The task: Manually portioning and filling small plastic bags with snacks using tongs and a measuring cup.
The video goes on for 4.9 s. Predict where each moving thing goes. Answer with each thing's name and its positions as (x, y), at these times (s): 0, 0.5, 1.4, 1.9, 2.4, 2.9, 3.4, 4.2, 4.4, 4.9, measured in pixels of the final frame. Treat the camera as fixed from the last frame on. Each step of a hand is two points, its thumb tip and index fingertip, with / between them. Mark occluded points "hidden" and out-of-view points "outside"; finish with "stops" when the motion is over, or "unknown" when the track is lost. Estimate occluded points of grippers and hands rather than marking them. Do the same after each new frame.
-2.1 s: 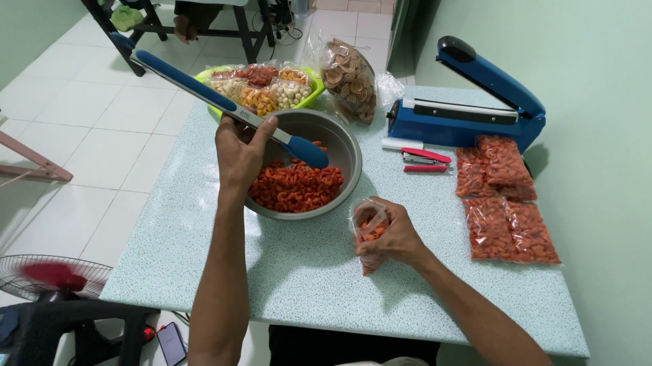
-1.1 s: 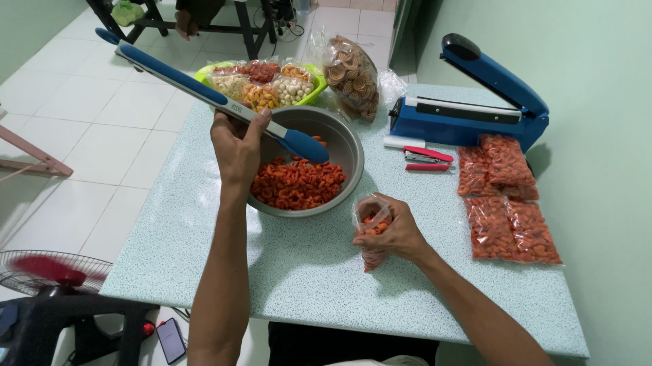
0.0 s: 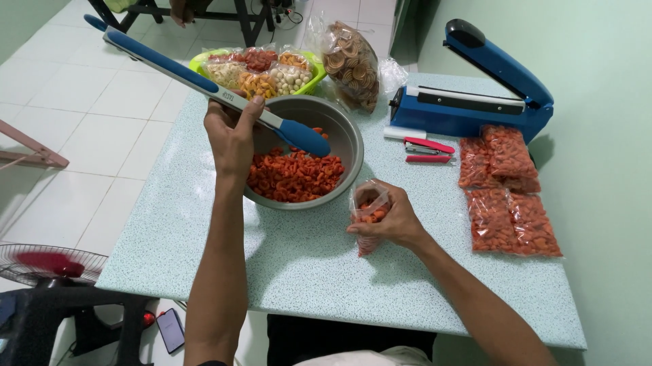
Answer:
blue and steel tongs: (215, 89) (217, 89) (221, 90) (258, 99) (267, 102) (259, 112) (265, 121) (290, 265) (302, 265) (289, 255)
small clear bag of red snacks: (369, 218) (371, 218) (369, 218) (368, 220) (367, 221) (369, 224) (369, 231) (422, 195) (420, 198) (416, 201)
left hand: (259, 96)/(246, 93) (266, 98)/(252, 92) (261, 94)/(253, 99) (298, 110)/(290, 108) (317, 128)/(303, 115) (322, 140)/(309, 116) (324, 146)/(310, 119) (363, 253)/(329, 220) (362, 248)/(332, 219) (358, 238)/(331, 211)
right hand: (349, 232)/(356, 203) (345, 233)/(351, 204) (344, 226)/(351, 202) (341, 231)/(353, 204) (342, 228)/(351, 202) (349, 229)/(357, 199) (354, 227)/(361, 196) (406, 182)/(416, 162) (402, 184)/(412, 166) (394, 193)/(405, 171)

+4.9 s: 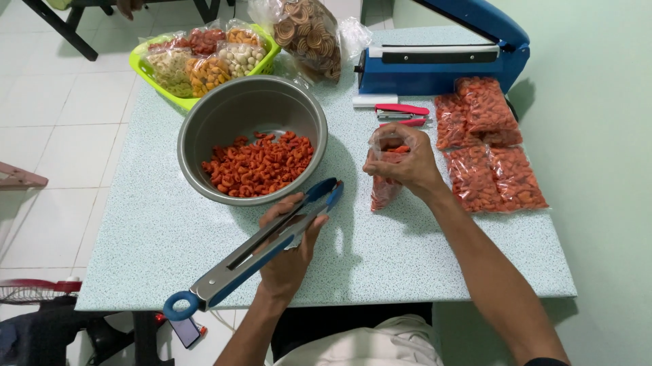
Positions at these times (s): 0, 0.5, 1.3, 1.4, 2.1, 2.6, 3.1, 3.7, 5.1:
blue and steel tongs: (255, 254) (189, 222) (159, 133) (163, 127) (152, 117) (141, 116) (114, 93) (188, 89) (205, 64)
small clear bag of red snacks: (387, 174) (375, 190) (360, 197) (357, 199) (354, 200) (347, 201) (339, 194) stops
left hand: (327, 224)/(294, 201) (286, 204)/(237, 178) (234, 143)/(180, 122) (241, 145)/(187, 124) (229, 125)/(195, 114) (219, 123)/(190, 115) (194, 98)/(177, 99) (259, 112)/(240, 104) (275, 91)/(256, 93)
right hand: (363, 169)/(372, 144) (349, 196)/(352, 162) (340, 209)/(343, 179) (335, 212)/(340, 182) (331, 213)/(335, 183) (323, 205)/(328, 178) (311, 197)/(318, 172) (311, 200)/(319, 178) (317, 198)/(324, 169)

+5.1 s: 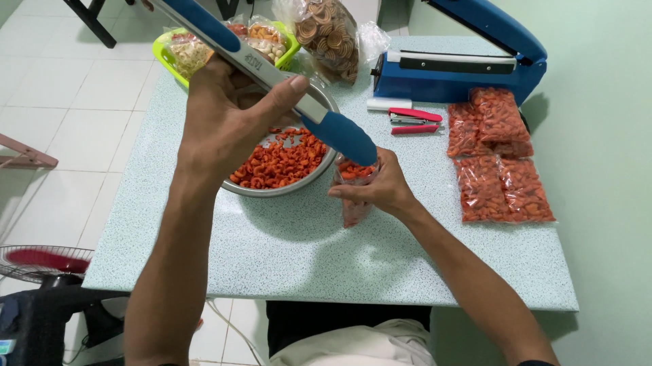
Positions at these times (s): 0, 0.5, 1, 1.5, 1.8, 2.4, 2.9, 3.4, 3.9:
blue and steel tongs: (242, 53) (232, 76) (167, 100) (205, 123) (188, 162) (194, 173) stops
small clear bag of red snacks: (354, 193) (355, 202) (357, 193) (359, 193) (358, 192) (357, 192) (364, 187) (365, 179) (367, 172)
left hand: (306, 83)/(286, 85) (301, 112)/(281, 99) (253, 114)/(202, 90) (270, 143)/(197, 100) (252, 166)/(182, 133) (249, 186)/(189, 173) (388, 234)/(356, 176) (381, 203)/(377, 195) (378, 186)/(374, 185)
right hand: (331, 193)/(339, 166) (334, 197)/(340, 160) (335, 193)/(344, 169) (343, 204)/(345, 164) (340, 198)/(343, 167) (351, 182)/(338, 171) (344, 178)/(350, 169) (366, 180)/(368, 140) (385, 144)/(381, 143)

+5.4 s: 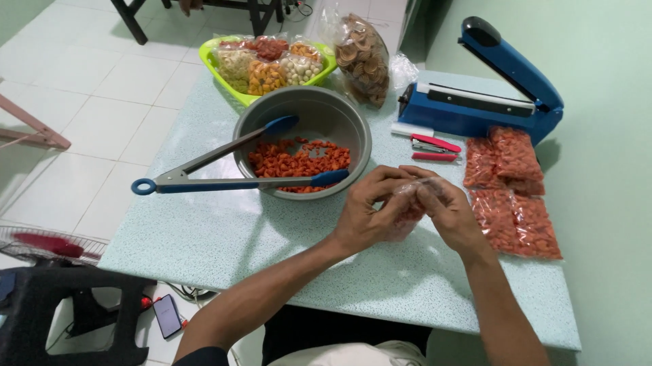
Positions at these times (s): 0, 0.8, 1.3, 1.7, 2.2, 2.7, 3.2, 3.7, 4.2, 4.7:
small clear bag of red snacks: (406, 208) (413, 200) (418, 196) (417, 199) (417, 193) (425, 196) (423, 198) (426, 188) (431, 186) (431, 191)
left hand: (410, 187)/(419, 179) (414, 164)/(413, 162) (424, 177)/(418, 168) (424, 187)/(417, 181) (435, 196)/(423, 163) (441, 208)/(430, 192) (438, 210)/(431, 195) (433, 196)/(425, 202) (432, 214)/(429, 207) (432, 205)/(427, 209)
right hand: (416, 188)/(402, 190) (428, 177)/(412, 173) (429, 180)/(418, 179) (436, 169)/(428, 183) (423, 178)/(423, 169) (444, 167)/(435, 162) (444, 170)/(437, 162) (452, 168)/(444, 157) (451, 166)/(449, 153) (445, 162)/(443, 150)

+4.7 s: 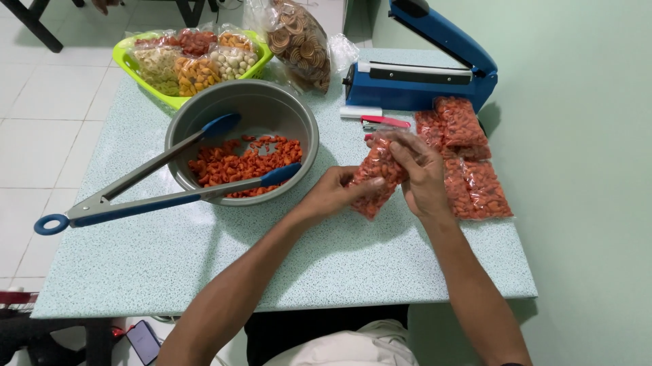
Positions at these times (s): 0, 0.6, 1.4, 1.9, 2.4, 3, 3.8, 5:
small clear bag of red snacks: (381, 174) (385, 167) (395, 155) (399, 153) (385, 160) (386, 168) (379, 173) (380, 178)
left hand: (384, 188)/(380, 192) (385, 192)/(377, 183) (381, 191)/(375, 178) (379, 195)/(368, 179) (376, 193)/(378, 185) (379, 196)/(380, 193) (381, 191)/(375, 196) (367, 162)/(368, 166)
right hand: (390, 143)/(387, 131) (382, 154)/(388, 129) (378, 163)/(401, 125) (384, 167)/(400, 145) (376, 165)/(381, 131) (387, 154)/(380, 134) (393, 146)/(377, 135) (400, 150)/(380, 152)

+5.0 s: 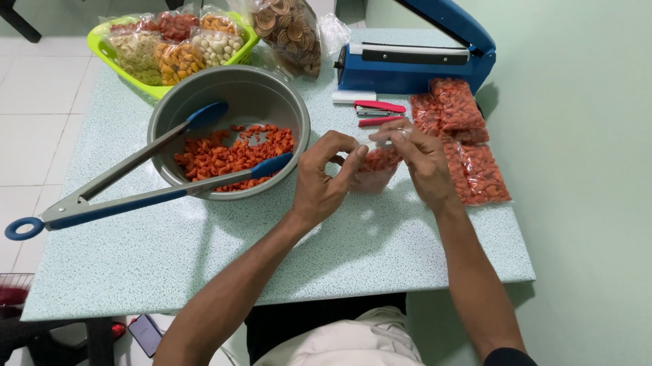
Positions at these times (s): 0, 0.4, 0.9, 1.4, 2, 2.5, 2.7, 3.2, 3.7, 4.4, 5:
small clear bag of red snacks: (375, 166) (369, 172) (368, 175) (366, 177) (365, 178) (362, 187) (364, 176) (368, 169) (370, 164) (435, 130) (419, 152)
left hand: (361, 149)/(362, 153) (354, 145)/(358, 156) (350, 146)/(354, 163) (346, 144)/(349, 161) (346, 151)/(348, 157) (369, 164)/(369, 155) (368, 154)/(367, 143) (365, 158)/(369, 149) (369, 181)/(356, 152) (368, 144)/(368, 123) (380, 136)/(363, 127)
right hand: (395, 135)/(374, 137) (394, 136)/(387, 148) (394, 138)/(390, 148) (386, 143)/(391, 128) (375, 184)/(378, 158) (367, 182)/(369, 158) (360, 186)/(359, 142) (365, 177)/(369, 146) (370, 153)/(366, 146) (449, 113)/(440, 112) (418, 140)/(431, 154)

